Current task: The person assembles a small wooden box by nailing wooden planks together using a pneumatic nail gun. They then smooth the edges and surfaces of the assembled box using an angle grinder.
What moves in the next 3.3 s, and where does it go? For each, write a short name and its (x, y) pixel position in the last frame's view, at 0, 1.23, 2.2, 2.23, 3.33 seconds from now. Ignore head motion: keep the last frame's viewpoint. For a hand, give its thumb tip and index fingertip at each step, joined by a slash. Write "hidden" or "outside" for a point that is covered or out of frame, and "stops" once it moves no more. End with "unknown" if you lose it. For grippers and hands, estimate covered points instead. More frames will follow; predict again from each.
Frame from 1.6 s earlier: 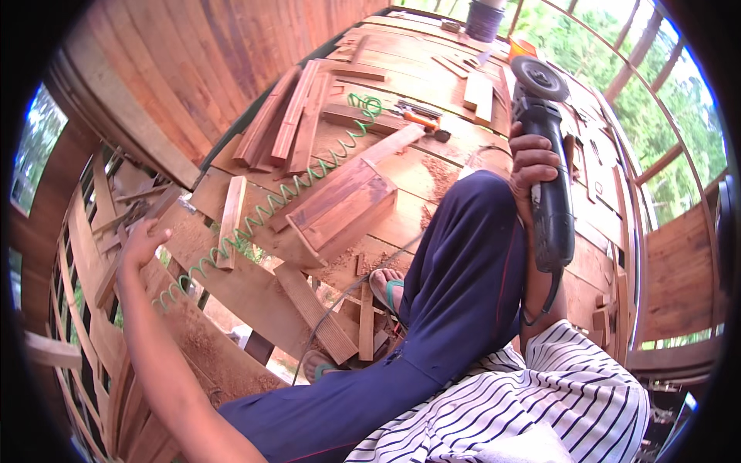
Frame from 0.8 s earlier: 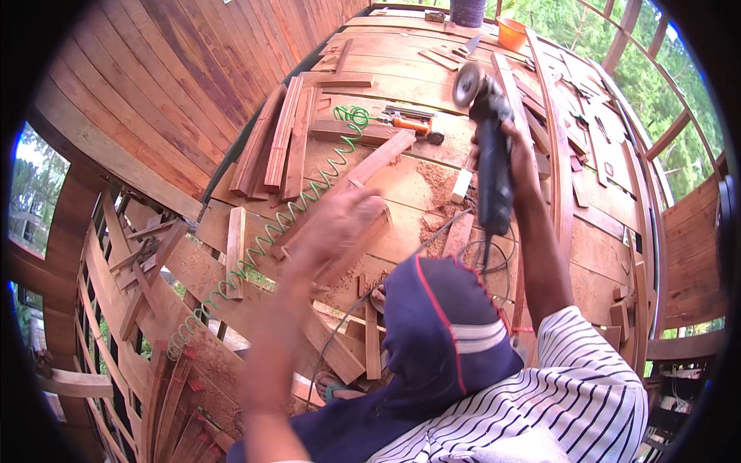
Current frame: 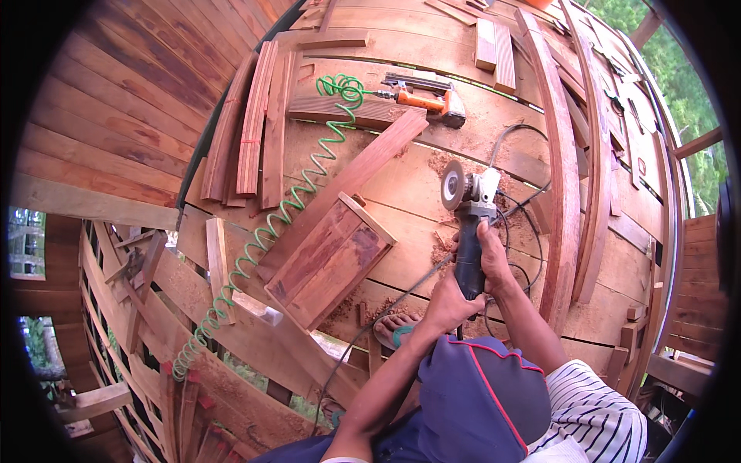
black angle grinder: (472, 229) (411, 218) (480, 205) (482, 205) hidden
small wooden box: (330, 262) (330, 262) (367, 295) (366, 293) hidden
left hand: (483, 296)/(463, 271) (305, 253)/(296, 246) (347, 305)/(347, 260) (346, 304)/(350, 259) unknown
right hand: (482, 219)/(459, 224) (386, 223)/(389, 203) (477, 191)/(468, 194) (479, 191)/(469, 193) unknown

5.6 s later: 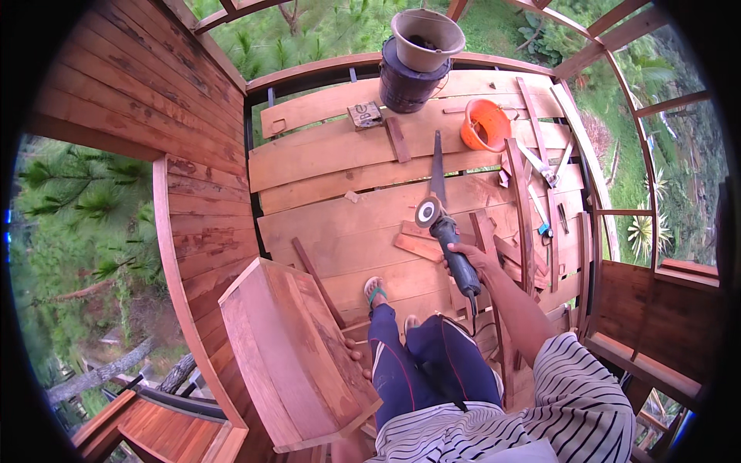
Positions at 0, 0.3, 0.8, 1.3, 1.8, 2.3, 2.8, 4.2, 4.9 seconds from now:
black angle grinder: (449, 243) (435, 206) (409, 181) (390, 173) (389, 167) (384, 165) (386, 165) hidden hidden
small wooden box: (296, 350) (311, 311) (328, 242) (327, 244) (334, 255) (322, 261) (318, 258) stops
left hand: (309, 349)/(338, 332) (325, 320)/(350, 303) (330, 256)/(339, 234) (327, 256)/(336, 233) (338, 265)/(346, 244) (328, 267)/(339, 246) (325, 266)/(339, 247) (466, 343)/(467, 340) (450, 363)/(448, 369)
right hand: (450, 245)/(444, 250) (433, 213)/(434, 222) (409, 187)/(411, 186) (396, 180)/(395, 175) (396, 173)/(393, 162) (394, 171)/(393, 157) (396, 178)/(399, 157) (312, 265)/(297, 267) (348, 291)/(328, 290)

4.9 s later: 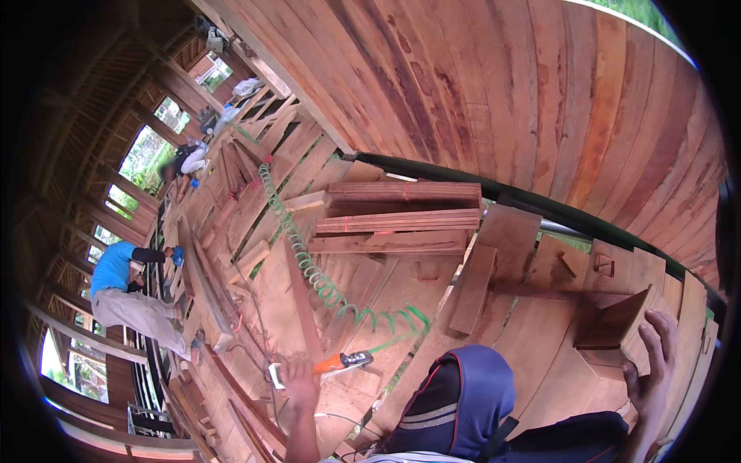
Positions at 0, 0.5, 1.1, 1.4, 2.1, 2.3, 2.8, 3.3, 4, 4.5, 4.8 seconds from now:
small wooden box: (619, 332) (619, 332) (619, 332) (628, 319) (619, 321) (618, 321) (618, 323) (616, 321) (620, 320) stops
orange pneumatic nail gun: (318, 367) (597, 250) hidden hidden (684, 382) (685, 366) (686, 367) (686, 363) hidden hidden hidden
left hand: (316, 372)/(311, 364) (554, 270)/(580, 266) unknown
right hand: (622, 364)/(643, 326) (522, 347)/(580, 271) unknown

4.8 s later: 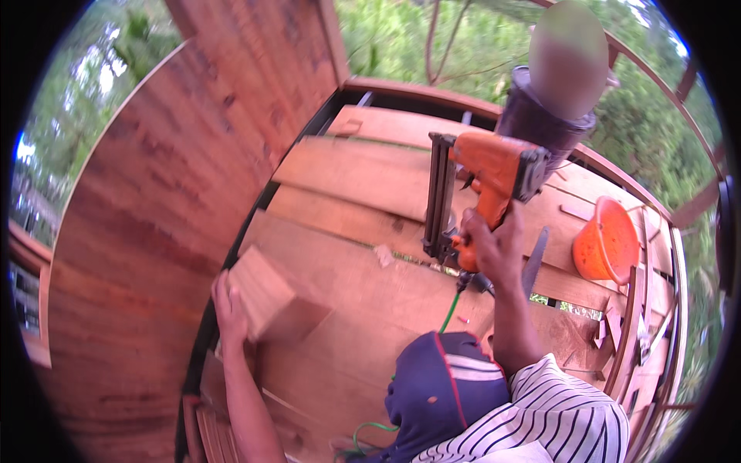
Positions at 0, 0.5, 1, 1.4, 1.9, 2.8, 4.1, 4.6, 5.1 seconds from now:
small wooden box: (273, 295) (277, 302) (275, 306) (276, 308) (274, 308) (278, 313) (276, 311) (298, 343) (319, 357)
orange pneumatic nail gun: (483, 189) (287, 242) (280, 251) (279, 254) (278, 259) (285, 267) (401, 288) stops
left hand: (232, 288)/(226, 272) (232, 289)/(226, 272) (229, 288)/(223, 271) (231, 288)/(223, 274) (228, 286)/(219, 273) (230, 288)/(228, 275) (235, 315)/(221, 296) (249, 356)/(227, 339) (266, 352)/(281, 356)
right hand: (467, 211)/(477, 190) (306, 258)/(292, 240) (300, 262)/(283, 253) (300, 262)/(282, 252) (301, 270)/(287, 260) (306, 278)/(300, 271) (409, 310)/(419, 314) (328, 313)/(309, 332) (344, 339)/(332, 351)

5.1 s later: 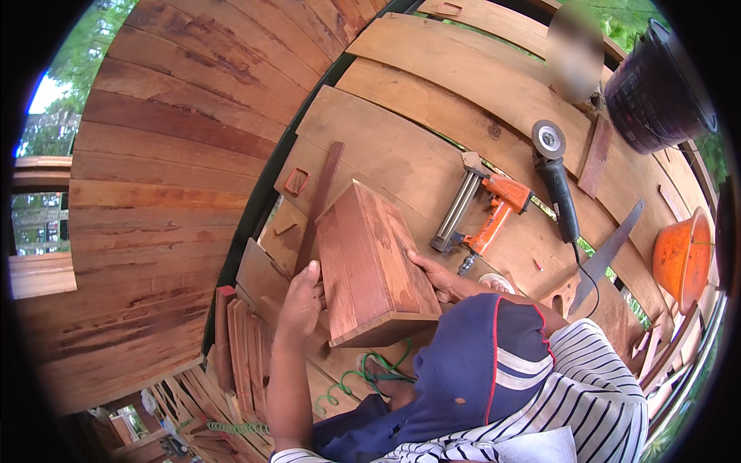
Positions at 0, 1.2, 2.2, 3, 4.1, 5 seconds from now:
small wooden box: (373, 266) (356, 255) (357, 265) (327, 220) (341, 203) (343, 204)
orange pneumatic nail gun: (486, 212) (486, 212) (486, 212) (486, 212) (486, 212) (416, 166)
left hand: (313, 261)/(330, 262) (298, 255)/(336, 235) (303, 249)/(346, 237) (277, 243)/(314, 219) (305, 228)/(304, 203) (292, 222)/(301, 195)
right hand: (406, 252)/(388, 261) (376, 264)/(389, 205) (379, 284)/(401, 222) (386, 241)/(364, 188) (507, 229)/(518, 220) (460, 179)/(449, 120)

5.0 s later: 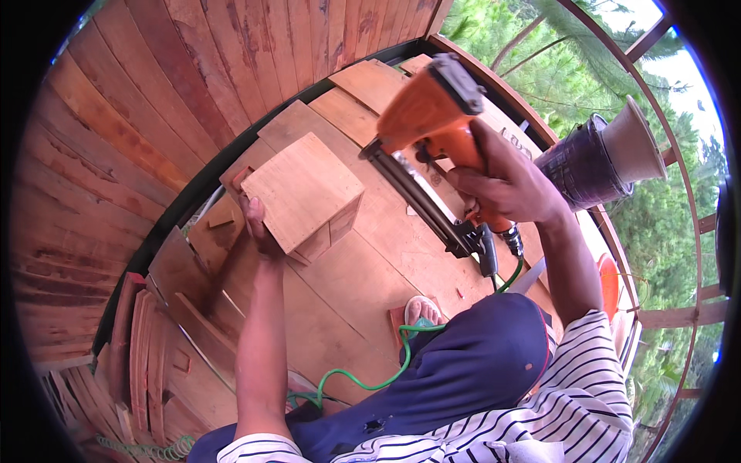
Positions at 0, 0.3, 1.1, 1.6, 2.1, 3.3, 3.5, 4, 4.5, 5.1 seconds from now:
small wooden box: (304, 197) (301, 192) (300, 192) (300, 194) (298, 193) (296, 194) (295, 196) (296, 192) (303, 182) (305, 215)
orange pneumatic nail gun: (440, 150) (411, 161) (408, 153) (405, 157) (397, 159) (384, 169) (381, 170) (432, 186) (396, 223) (446, 222)
left hand: (250, 200)/(264, 178) (248, 194)/(258, 170) (248, 195)/(260, 173) (249, 195)/(260, 172) (250, 193)/(258, 171) (251, 193)/(261, 169) (250, 194)/(258, 171) (284, 245)/(262, 211) (313, 237)/(279, 186) (333, 227)/(319, 165)
right hand: (454, 174)/(450, 137) (426, 184)/(413, 146) (426, 184)/(409, 143) (425, 185)/(410, 147) (418, 184)/(408, 150) (408, 196)/(390, 160) (407, 197)/(388, 162) (432, 187)/(431, 174) (399, 231)/(402, 214) (443, 239)/(448, 215)

